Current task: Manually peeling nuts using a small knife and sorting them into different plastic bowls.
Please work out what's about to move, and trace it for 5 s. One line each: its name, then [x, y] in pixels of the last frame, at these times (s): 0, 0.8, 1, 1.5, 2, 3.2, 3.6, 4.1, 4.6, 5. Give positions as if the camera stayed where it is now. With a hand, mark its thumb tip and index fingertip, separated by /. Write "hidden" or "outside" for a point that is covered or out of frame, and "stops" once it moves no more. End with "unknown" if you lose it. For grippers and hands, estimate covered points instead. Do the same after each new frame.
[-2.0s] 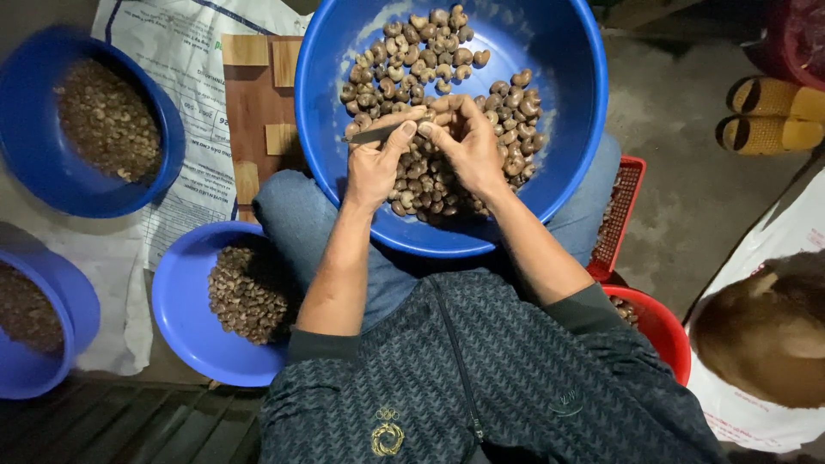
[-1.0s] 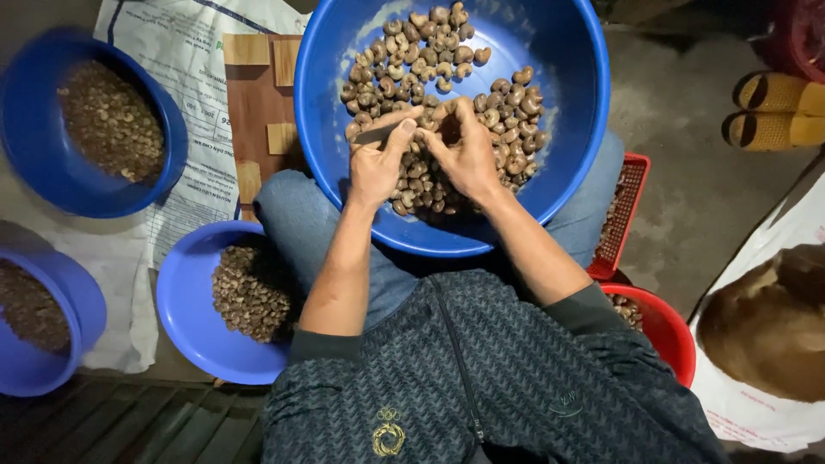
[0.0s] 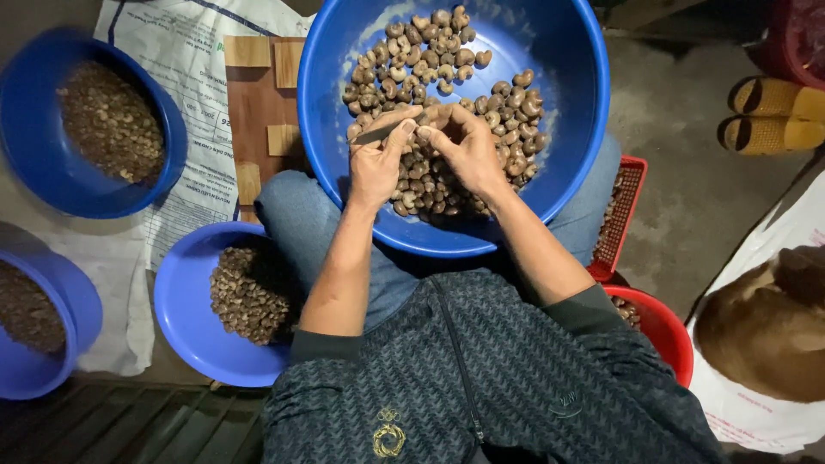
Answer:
small dark knife: [376, 134] [373, 133] [374, 134] [371, 135] [370, 132] [360, 132] [358, 135] [366, 131] [386, 139] [381, 137]
left hand: [410, 123]/[418, 112] [408, 123]/[418, 114] [412, 126]/[423, 115] [409, 124]/[421, 113] [407, 122]/[417, 112] [389, 125]/[390, 112] [384, 122]/[390, 112] [395, 124]/[398, 112] [414, 125]/[425, 111] [413, 125]/[424, 114]
right hand: [424, 130]/[430, 118] [424, 131]/[427, 108] [426, 129]/[433, 108] [426, 127]/[440, 110] [426, 128]/[439, 112] [625, 149]/[643, 131] [459, 124]/[454, 102] [466, 128]/[458, 113] [431, 129]/[431, 101] [432, 130]/[431, 100]

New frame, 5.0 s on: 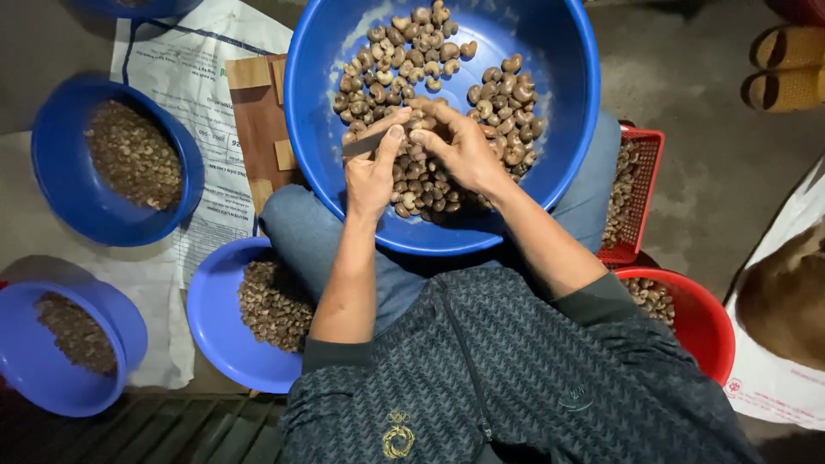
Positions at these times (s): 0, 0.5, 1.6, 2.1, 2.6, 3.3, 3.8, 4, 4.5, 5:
right hand: [419, 131]/[416, 102] [422, 126]/[410, 99] [426, 126]/[411, 104] [421, 134]/[412, 109] [420, 128]/[409, 116] [421, 131]/[410, 110] [415, 129]/[404, 120] [418, 125]/[409, 114] stops

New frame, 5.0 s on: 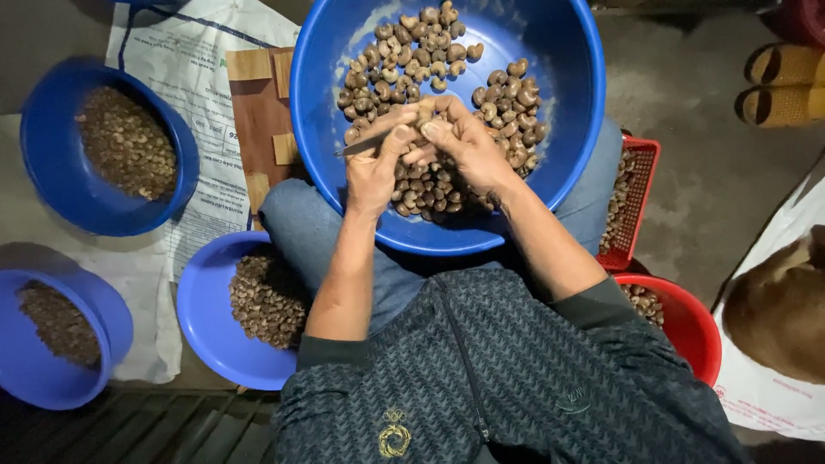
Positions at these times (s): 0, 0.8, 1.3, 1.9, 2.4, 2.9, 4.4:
small dark knife: [367, 143] [369, 144] [349, 135] [347, 137] [359, 138] [363, 146] [363, 152]
brown cashew nut: [424, 121] [423, 126] [632, 115] hidden hidden hidden hidden
left hand: [406, 127]/[414, 113] [407, 129]/[414, 115] [379, 122]/[385, 109] [375, 124]/[381, 111] [385, 128]/[390, 114] [392, 135]/[394, 116] [393, 140]/[395, 121]
right hand: [427, 124]/[420, 106] [424, 129]/[421, 109] [616, 129]/[627, 102] [624, 134]/[627, 114] [494, 127]/[507, 119] [410, 128]/[402, 115] [420, 127]/[402, 109]

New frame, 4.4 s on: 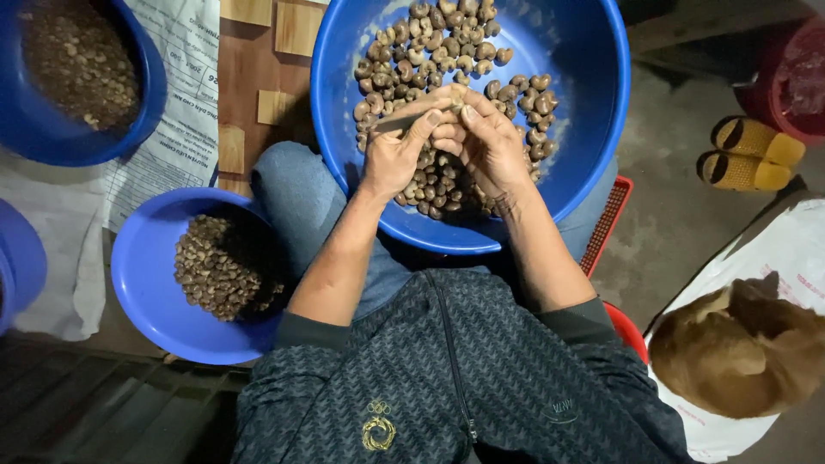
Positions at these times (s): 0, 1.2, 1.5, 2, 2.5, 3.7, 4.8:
left hand: [436, 118]/[443, 99] [441, 120]/[447, 103] [440, 123]/[447, 100] [442, 126]/[448, 106] [442, 125]/[447, 103] [441, 125]/[448, 108] [425, 116]/[425, 100]
right hand: [466, 111]/[448, 87] [455, 117]/[444, 92] [456, 116]/[441, 101] [458, 116]/[444, 94] [464, 113]/[446, 90] [471, 118]/[449, 93] [644, 166]/[658, 146]

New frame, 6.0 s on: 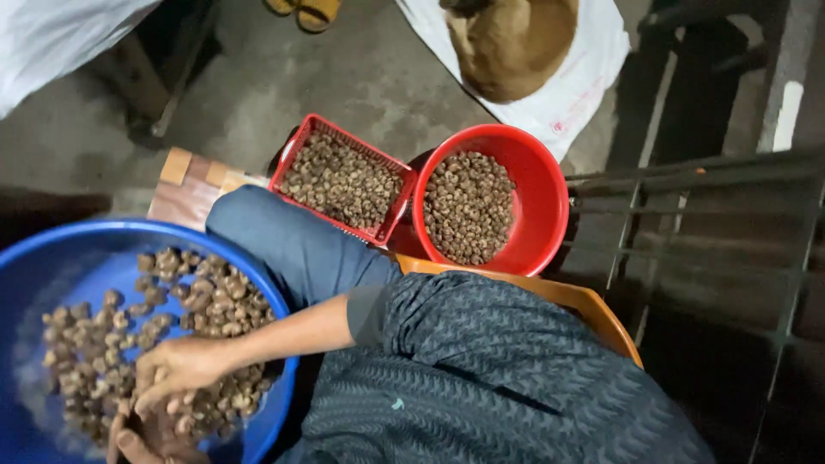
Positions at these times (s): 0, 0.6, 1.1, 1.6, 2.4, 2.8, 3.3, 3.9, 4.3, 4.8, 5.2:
small dark knife: hidden hidden outside outside outside outside outside outside outside [136, 461] [127, 462]
brown cashew nut: hidden hidden hidden [122, 404] [157, 396] [154, 383] [149, 381] [165, 378] [159, 384] [165, 375] [140, 390]
left hand: [115, 435]/[120, 395] [121, 407]/[130, 372] [89, 433]/[90, 417] [105, 445]/[92, 436] [127, 443]/[115, 435] [128, 442]/[116, 433] [119, 454]/[111, 437] [127, 436]/[122, 426] [121, 437]/[118, 425] [136, 415]/[130, 408] [133, 422]/[129, 410]
right hand: [148, 404]/[149, 400] [141, 435]/[139, 431] [124, 386]/[103, 382] [119, 396]/[96, 399] [154, 395]/[149, 385] [159, 378]/[165, 375] [152, 374]/[165, 377] [177, 383]/[172, 374] [170, 386]/[162, 378] [165, 376]/[152, 366] [143, 390]/[138, 377]

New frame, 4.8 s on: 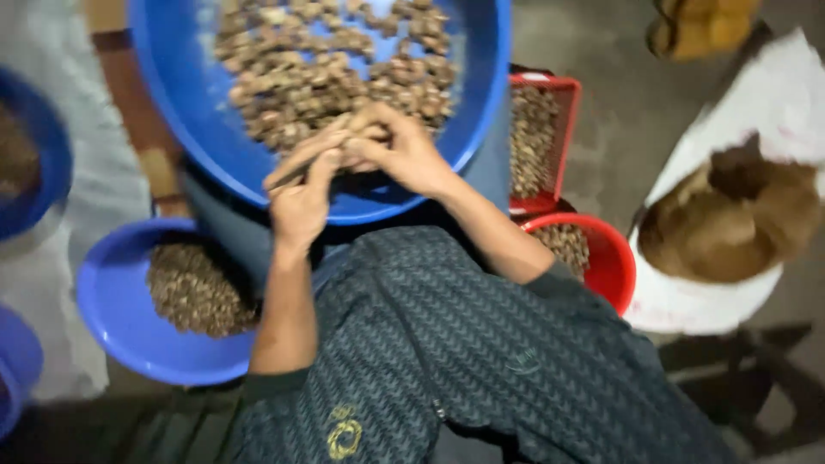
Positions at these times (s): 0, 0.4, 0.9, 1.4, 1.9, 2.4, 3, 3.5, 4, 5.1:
small dark knife: [297, 174] [295, 168] [291, 172] [291, 164] [296, 158] [294, 157] [292, 156] [283, 155] [272, 160] [289, 156]
left hand: [337, 149]/[341, 140] [329, 150]/[332, 138] [324, 149]/[330, 132] [321, 147]/[325, 129] [324, 143]/[328, 125] [324, 141]/[322, 120] [317, 137]/[324, 122] [308, 136]/[317, 122] [298, 139]/[305, 127] [321, 136]/[328, 124]
right hand: [352, 143]/[351, 125] [350, 138]/[350, 123] [521, 71]/[529, 63] [561, 122]/[569, 112] [401, 47]/[391, 25] [393, 73]/[386, 36] [355, 133]/[356, 110] [347, 143]/[344, 123] [345, 146]/[350, 131] [349, 152]/[347, 121]

